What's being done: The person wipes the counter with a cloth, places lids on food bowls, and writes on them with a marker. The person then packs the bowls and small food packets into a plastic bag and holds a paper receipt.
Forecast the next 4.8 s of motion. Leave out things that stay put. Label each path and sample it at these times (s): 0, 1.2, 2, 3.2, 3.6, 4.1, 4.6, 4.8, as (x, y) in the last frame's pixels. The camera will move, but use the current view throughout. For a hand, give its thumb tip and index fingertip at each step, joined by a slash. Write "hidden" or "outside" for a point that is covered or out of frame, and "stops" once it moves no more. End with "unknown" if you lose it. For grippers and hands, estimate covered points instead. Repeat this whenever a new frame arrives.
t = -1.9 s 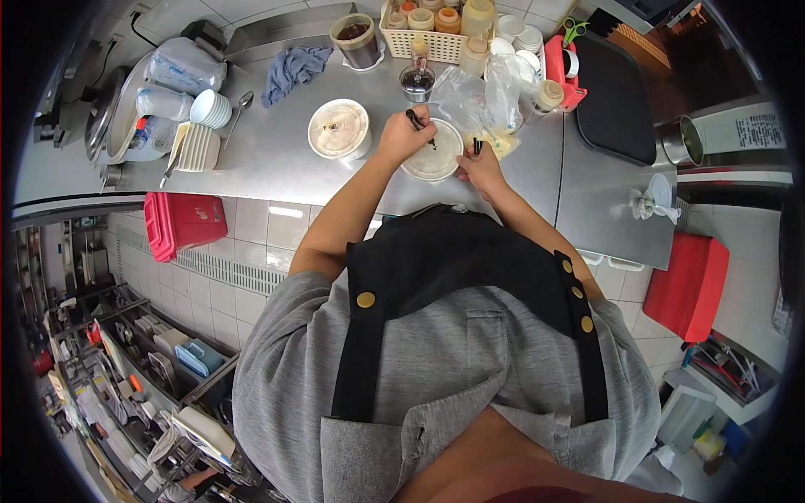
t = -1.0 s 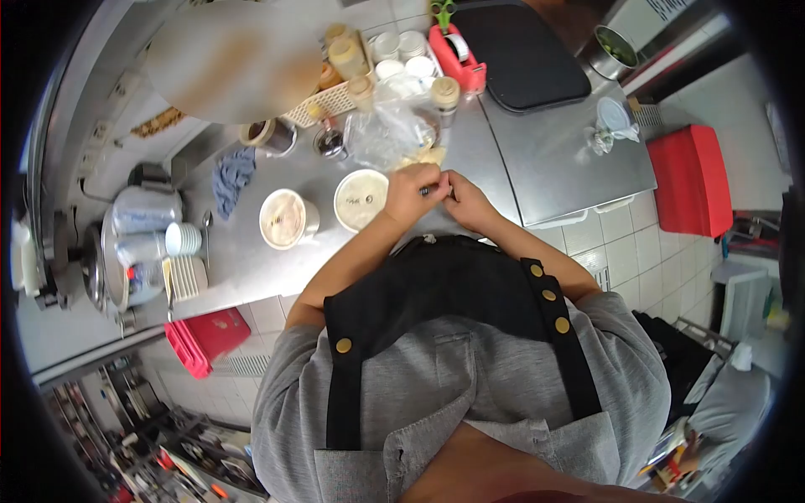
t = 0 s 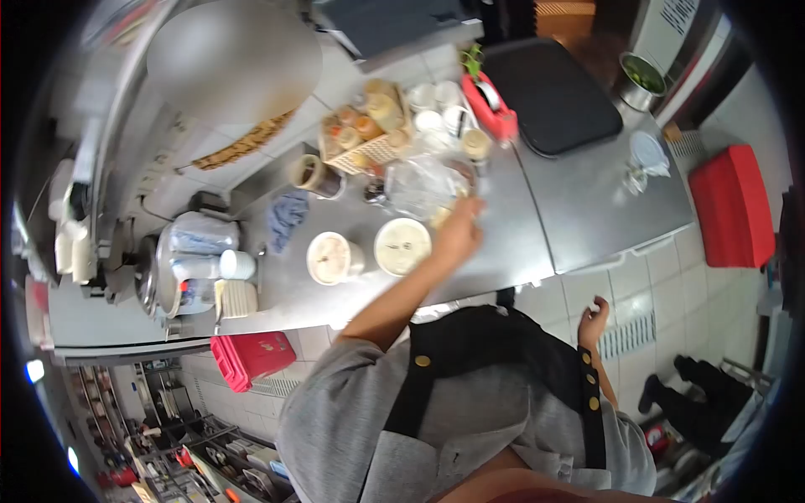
red carrier bag: hidden hidden (595, 255) (601, 304) (639, 299) (473, 294) (283, 387) (286, 404)
left hand: (470, 228)/(480, 207) (561, 284)/(580, 258) (569, 274)/(589, 255) (570, 273)/(587, 253) (608, 298)/(610, 254) (453, 331)/(457, 307) (271, 375)/(278, 363) (273, 397)/(279, 386)
right hand: (588, 309)/(597, 296) (568, 384)/(573, 382) (608, 252)/(606, 253) (595, 331)/(592, 332) (636, 339)/(636, 339) (520, 326)/(522, 324) (284, 234)/(287, 232) (289, 215)/(282, 207)

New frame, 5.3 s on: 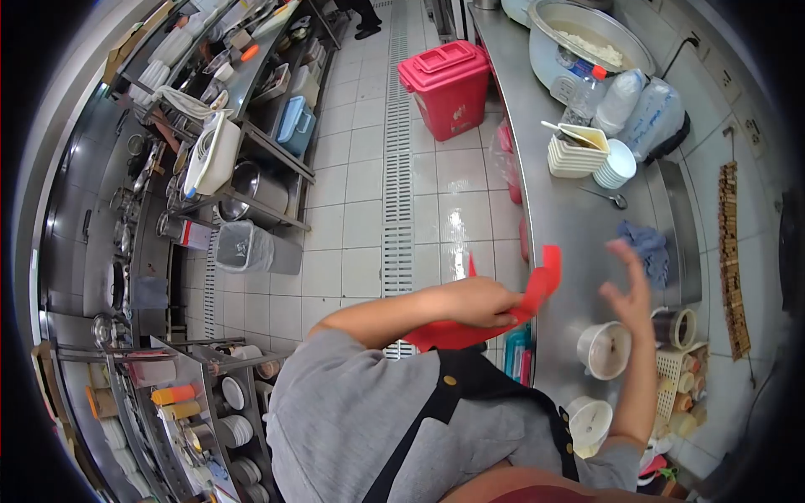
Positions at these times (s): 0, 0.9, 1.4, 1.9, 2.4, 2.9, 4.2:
red carrier bag: (468, 329) outside outside outside outside outside (543, 496)
left hand: (518, 318)/(522, 302) outside (469, 502)/(472, 502) outside outside outside (594, 359)/(608, 334)
right hand: (600, 293)/(618, 246) outside outside outside outside outside outside

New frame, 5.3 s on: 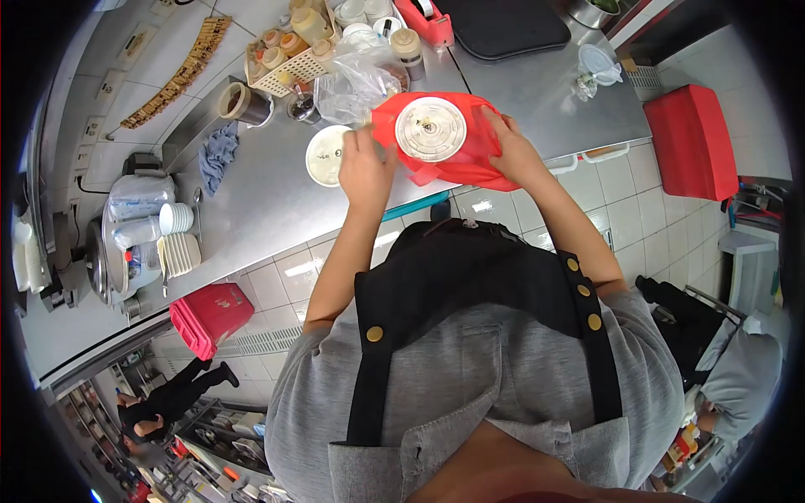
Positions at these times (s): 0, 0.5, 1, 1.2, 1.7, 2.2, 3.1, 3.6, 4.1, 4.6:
lidded paper bowl of pinkish-brown food: (430, 130) (430, 130) (437, 121) (442, 124) (435, 119) (440, 114) stops
lidded paper bowl of pale food: (327, 156) (327, 156) (327, 156) (327, 156) (327, 156) (336, 153) (406, 136) (495, 140) (506, 125) (524, 105)
red carrier bag: (468, 147) (464, 139) (472, 116) (462, 124) (455, 133) (454, 133) (491, 134) (458, 123) (485, 128) (493, 110)
left hand: (394, 149)/(372, 126) (362, 101)/(351, 91) (443, 164)/(456, 111) (448, 166)/(459, 113) (450, 154)/(443, 95) (328, 164)/(298, 149) (364, 156)/(367, 121) (470, 139)/(474, 113) (484, 136)/(478, 107) (439, 111)/(435, 99)
right hand: (496, 158)/(492, 109) (495, 149)/(496, 99) (469, 146)/(466, 135) (466, 150)/(460, 124) (471, 151)/(460, 118) (512, 137)/(511, 119) (521, 135)/(514, 130) (537, 116)/(523, 125) (565, 104)/(554, 112) (559, 84)/(572, 56)

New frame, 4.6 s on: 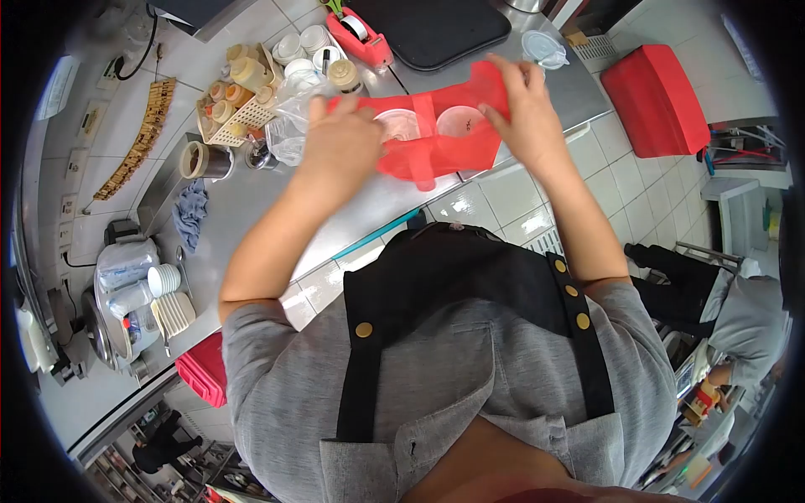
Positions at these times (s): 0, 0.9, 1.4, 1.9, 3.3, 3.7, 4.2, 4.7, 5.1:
lidded paper bowl of pinkish-brown food: (396, 127) (397, 129) (388, 106) (370, 92) hidden hidden (418, 98) stops
lidded paper bowl of pale food: (460, 123) (461, 124) (462, 103) hidden hidden hidden (452, 104) hidden hidden
red carrier bag: (430, 136) (428, 136) (425, 113) (410, 95) (442, 117) (485, 103) (434, 99) (433, 104) (447, 96)
small knotted clear condiment bag: (536, 72) (536, 72) (536, 72) (536, 72) (536, 72) (550, 83) outside (433, 97) (425, 104)
left hand: (379, 149)/(373, 136) (332, 134)/(332, 97) (355, 92)/(377, 67) (350, 82)/(369, 62) (463, 105)/(451, 97) (530, 72)/(549, 66) outside (431, 90)/(430, 78) (436, 64)/(437, 53)
right hand: (493, 93)/(502, 61) (504, 144)/(503, 126) (516, 110)/(525, 96) (384, 122)/(364, 106) (459, 126)/(447, 112) (473, 131)/(460, 120) (459, 93)/(455, 90) (444, 58)/(441, 59) (449, 42)/(437, 36)

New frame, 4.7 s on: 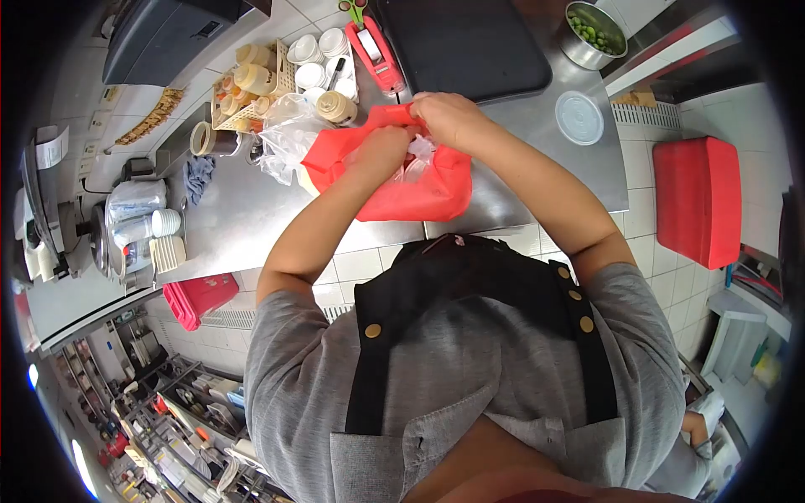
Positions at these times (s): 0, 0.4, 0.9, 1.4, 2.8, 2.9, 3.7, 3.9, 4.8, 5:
red carrier bag: (396, 176) (421, 165) (437, 144) stops
wrapped napkin and cutlery packets: hidden hidden hidden hidden hidden hidden (564, 221) (572, 225) (615, 245) (613, 254)
left hand: (408, 151)/(415, 135) (437, 112)/(444, 98) (533, 399)/(576, 359) unknown
right hand: (426, 125)/(425, 122) (432, 110)/(422, 99) (553, 244)/(552, 234) (562, 197)/(567, 194) (552, 183)/(556, 181) (553, 184)/(557, 182) (564, 225)/(564, 221) (565, 231)/(566, 227) (601, 281)/(598, 272) (607, 274)/(595, 261)

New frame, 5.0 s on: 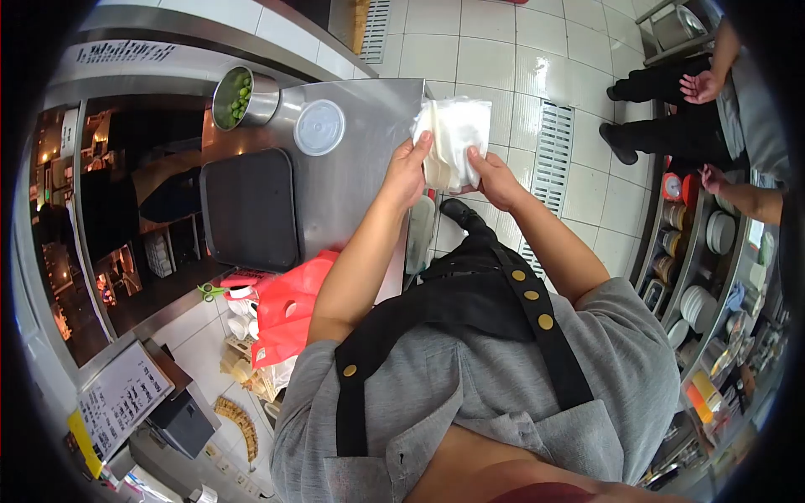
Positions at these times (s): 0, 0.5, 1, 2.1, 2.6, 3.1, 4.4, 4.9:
lidded paper bowl of pinkish-brown food: (297, 339) (297, 339) (297, 339) hidden hidden hidden (232, 159) (244, 158)
red carrier bag: (289, 308) (289, 308) (289, 308) (305, 327) (297, 345) (292, 364) (243, 171) (265, 181)
small round container with translucent lid: (320, 127) (320, 127) (320, 127) (320, 127) (313, 131) (336, 166) (293, 211) (293, 211)
wrapped napkin and cutlery packets: (439, 142) (291, 211) (235, 407) (329, 316) hidden hidden hidden hidden
bundle of wrapped napkin and cutlery packets: (470, 138) (435, 123) hidden hidden hidden hidden hidden hidden
left hand: (425, 133)/(441, 132) (275, 214)/(275, 196) (236, 416)/(216, 405) (345, 330)/(346, 328) (307, 360)/(296, 360) (310, 383)/(296, 394) (201, 172)/(202, 166) (206, 150)/(201, 134)
right hand: (470, 148)/(456, 156) (424, 141)/(429, 142) (334, 373)/(321, 384) (334, 343)/(332, 344) (328, 163)/(315, 149) (345, 198)/(340, 188) (224, 113)/(233, 98) (270, 131)/(268, 121)

